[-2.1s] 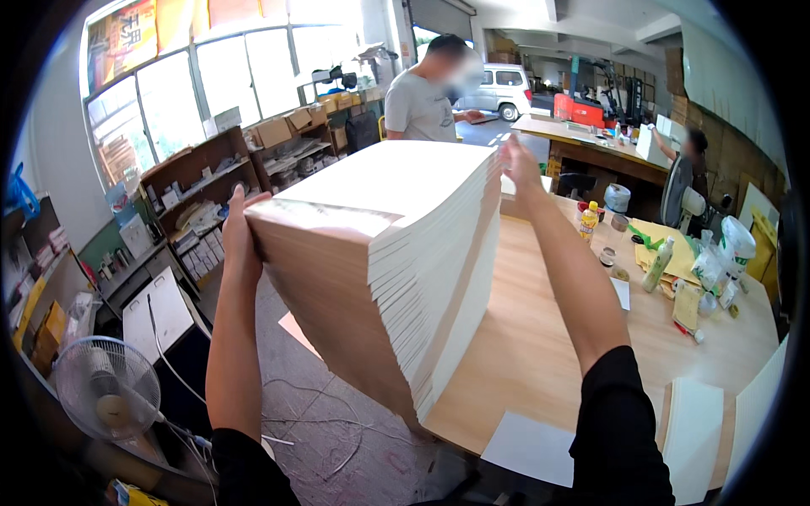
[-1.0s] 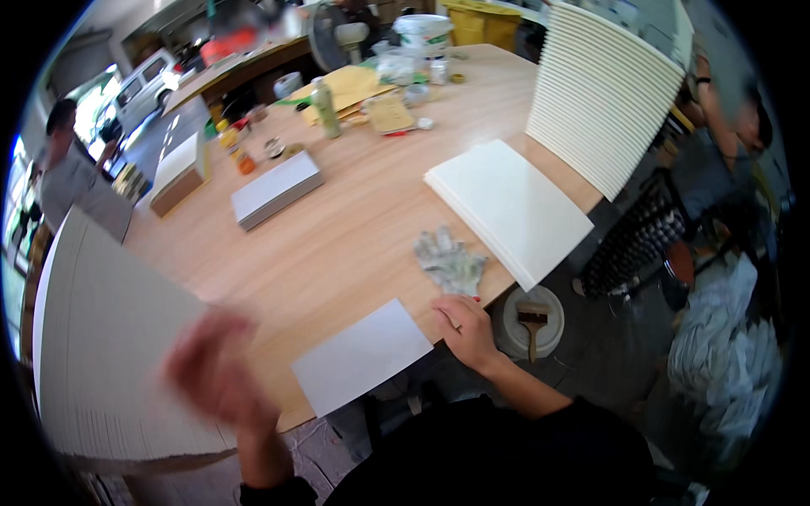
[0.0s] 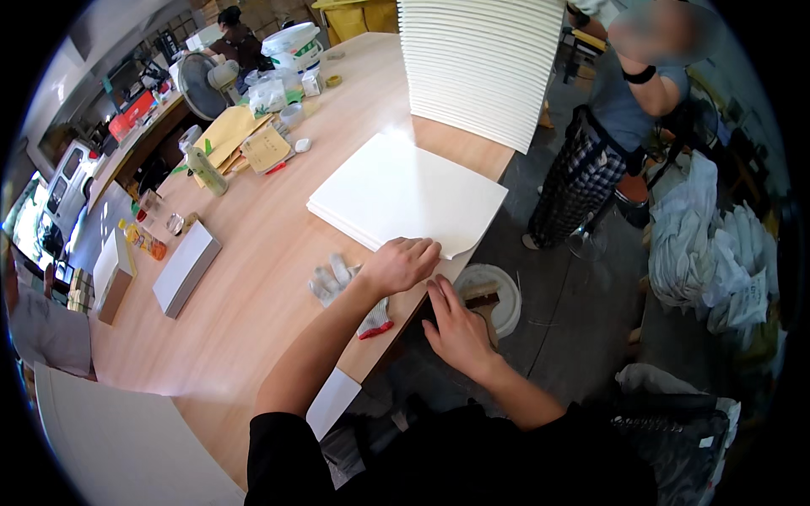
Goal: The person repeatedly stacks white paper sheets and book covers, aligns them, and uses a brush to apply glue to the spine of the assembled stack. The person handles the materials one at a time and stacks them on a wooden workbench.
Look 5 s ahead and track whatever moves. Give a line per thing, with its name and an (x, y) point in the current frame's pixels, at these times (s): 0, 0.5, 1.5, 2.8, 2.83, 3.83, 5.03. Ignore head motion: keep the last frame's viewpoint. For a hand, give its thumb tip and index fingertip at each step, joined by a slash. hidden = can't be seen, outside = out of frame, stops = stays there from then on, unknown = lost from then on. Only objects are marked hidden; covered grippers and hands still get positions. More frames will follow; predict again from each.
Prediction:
white paper pad with brown spine: (409, 196) (405, 192) (262, 344) (256, 354) (255, 355) stops
left hand: (432, 263)/(431, 250) (431, 236)/(425, 221) (229, 399)/(241, 396) (288, 458)/(264, 443) (288, 458)/(263, 443) (331, 438)/(291, 397) (279, 416)/(265, 410)
right hand: (427, 321)/(434, 284) (435, 293)/(450, 251) (323, 320)/(312, 315) (318, 339)/(316, 331) (317, 340)/(315, 332) (360, 315)/(353, 302) (313, 356)/(320, 349)

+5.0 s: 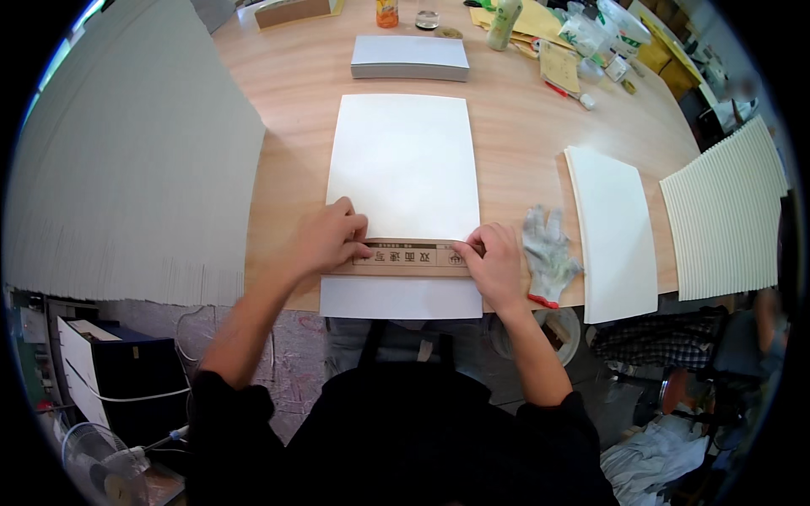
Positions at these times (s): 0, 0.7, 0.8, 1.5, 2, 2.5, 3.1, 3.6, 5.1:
white paper pad with brown spine: (405, 180) (406, 173) (399, 174) (406, 172) (417, 142) hidden hidden hidden hidden
white paper pad with brown spine: (616, 231) (616, 231) (616, 231) (616, 231) (616, 231) (616, 231) (616, 231) (616, 231) (629, 242)
grey work glove with red cuff: (548, 256) (476, 253) (445, 259) (542, 240) stops
left hand: (365, 253)/(360, 235) (412, 237)/(451, 244) (408, 240)/(453, 245) (386, 251)/(424, 229) (382, 172)/(383, 168) unknown
right hand: (460, 246)/(474, 249) (467, 291)/(464, 282) (421, 295)/(416, 283) (525, 264)/(524, 252) (496, 188)/(483, 199) outside unknown

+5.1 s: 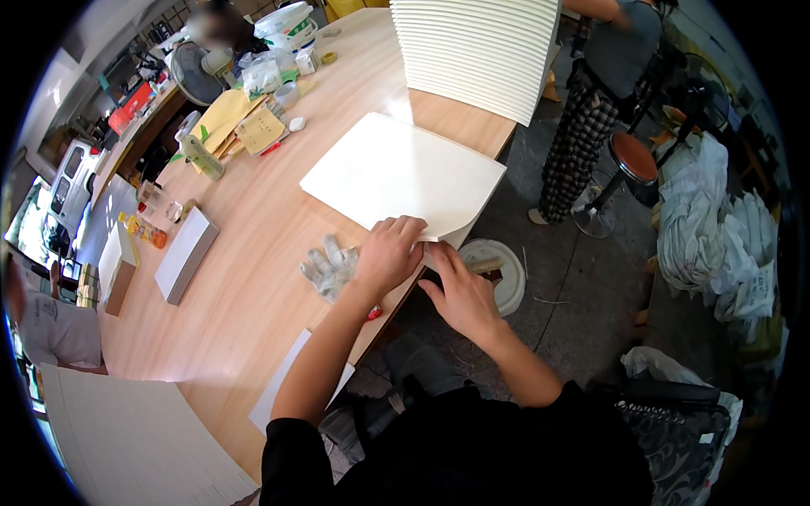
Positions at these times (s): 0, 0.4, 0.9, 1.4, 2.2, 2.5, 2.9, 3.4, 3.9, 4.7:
white paper pad with brown spine: (405, 175) (394, 173) (246, 280) (248, 338) (247, 343) (249, 342) (250, 342) (248, 341) (250, 339) (255, 334)
left hand: (424, 241)/(422, 229) (374, 209)/(368, 196) (179, 344)/(181, 315) (245, 388)/(252, 393) (286, 437)/(266, 424) (285, 439)/(264, 424) (285, 439)/(265, 424) (278, 437)/(252, 427) (321, 421)/(283, 385) (279, 394)/(268, 403)
right hand: (425, 284)/(436, 242) (444, 253)/(450, 238) (337, 277)/(323, 263) (311, 315)/(310, 304) (317, 312)/(318, 311) (314, 317)/(314, 310) (316, 316)/(313, 309) (313, 315)/(311, 307) (357, 332)/(337, 304) (309, 341)/(317, 332)

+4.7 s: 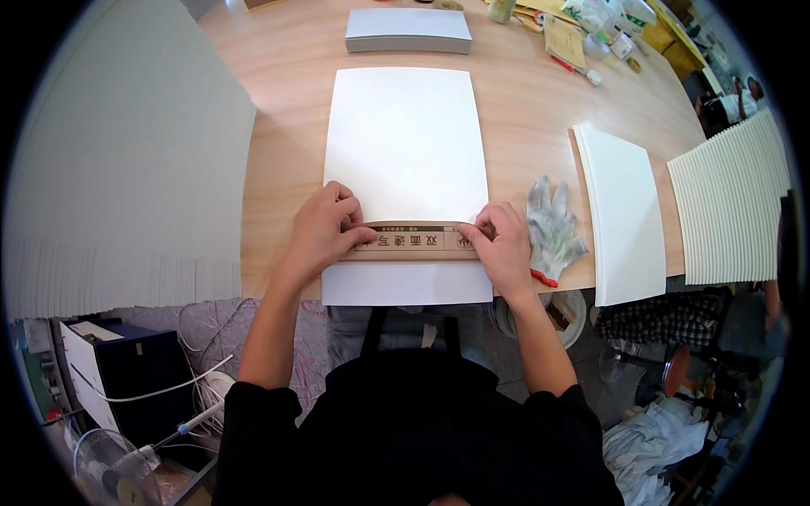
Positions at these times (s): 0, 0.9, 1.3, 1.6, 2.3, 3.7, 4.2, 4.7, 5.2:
white paper pad with brown spine: (405, 159) (405, 155) (413, 155) (403, 152) (405, 125) hidden hidden hidden hidden
grey work glove with red cuff: (553, 231) (513, 231) (391, 256) (409, 247) (542, 246) (557, 235) stops
left hand: (374, 236)/(352, 231) (387, 229)/(462, 219) (429, 215)/(467, 223) (404, 213)/(463, 217) (377, 190)/(384, 180) unknown
right hand: (464, 229)/(482, 232) (519, 242)/(520, 234) (346, 285)/(341, 271) (367, 274)/(368, 263) (538, 181)/(530, 187) outside (492, 318)/(484, 316) (553, 322)/(561, 314) (545, 307)/(566, 301)

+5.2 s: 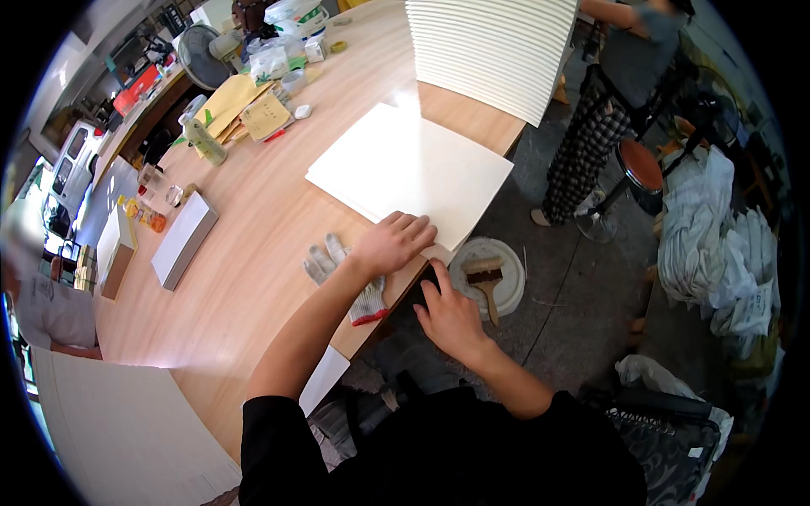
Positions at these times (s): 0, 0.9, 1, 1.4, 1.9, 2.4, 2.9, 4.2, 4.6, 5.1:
white paper pad with brown spine: (411, 175) (413, 171) (412, 169) (402, 163) (313, 245) (251, 319) (250, 320) (244, 329) stops
left hand: (426, 246)/(427, 231) (422, 238)/(425, 222) (424, 233)/(424, 220) (392, 204)/(381, 204) (241, 286)/(236, 259) (222, 365)/(235, 363) (237, 369)/(244, 376) (278, 429)/(259, 415) (277, 429)/(258, 414) (284, 415)/(248, 396)
right hand: (419, 309)/(429, 288) (417, 290)/(447, 245) (420, 289)/(447, 249) (432, 270)/(445, 244) (408, 266)/(391, 253) (309, 296)/(302, 294) (305, 305)/(309, 292) (314, 307)/(315, 300) (313, 308)/(315, 300) (321, 289)/(318, 275)

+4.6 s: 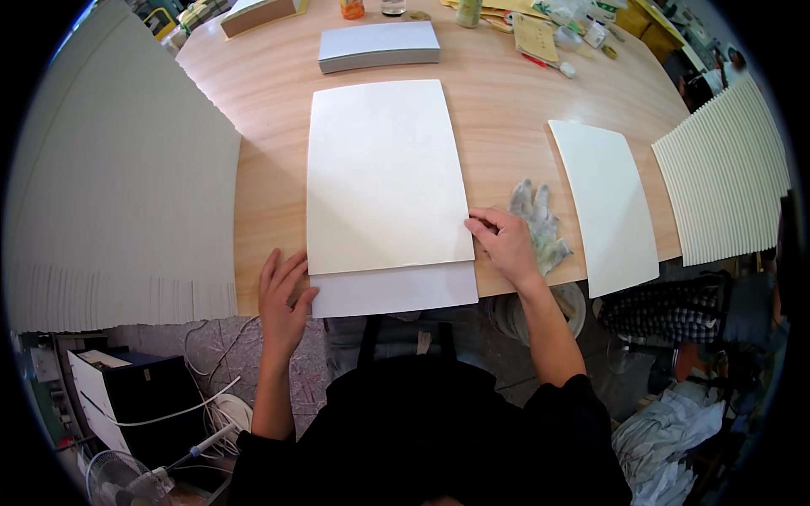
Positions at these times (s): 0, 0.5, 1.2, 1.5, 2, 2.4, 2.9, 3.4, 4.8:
grey work glove with red cuff: (539, 225) (539, 225) (539, 225) (539, 225) (525, 254) (481, 238) (364, 271) (541, 222) hidden
left hand: (313, 292)/(308, 263) (345, 289)/(328, 241) (348, 280)/(344, 247) (359, 250)/(341, 241) (407, 223)/(454, 226) (403, 222)/(448, 228) (389, 233)/(454, 227) (378, 263)/(401, 233) unknown
right hand: (470, 223)/(471, 216) (496, 217)/(501, 203) (455, 266)/(454, 241) (446, 235)/(463, 232) (503, 205)/(504, 193) (493, 255)/(491, 244) (319, 292)/(312, 277) (527, 235)/(528, 220) unknown

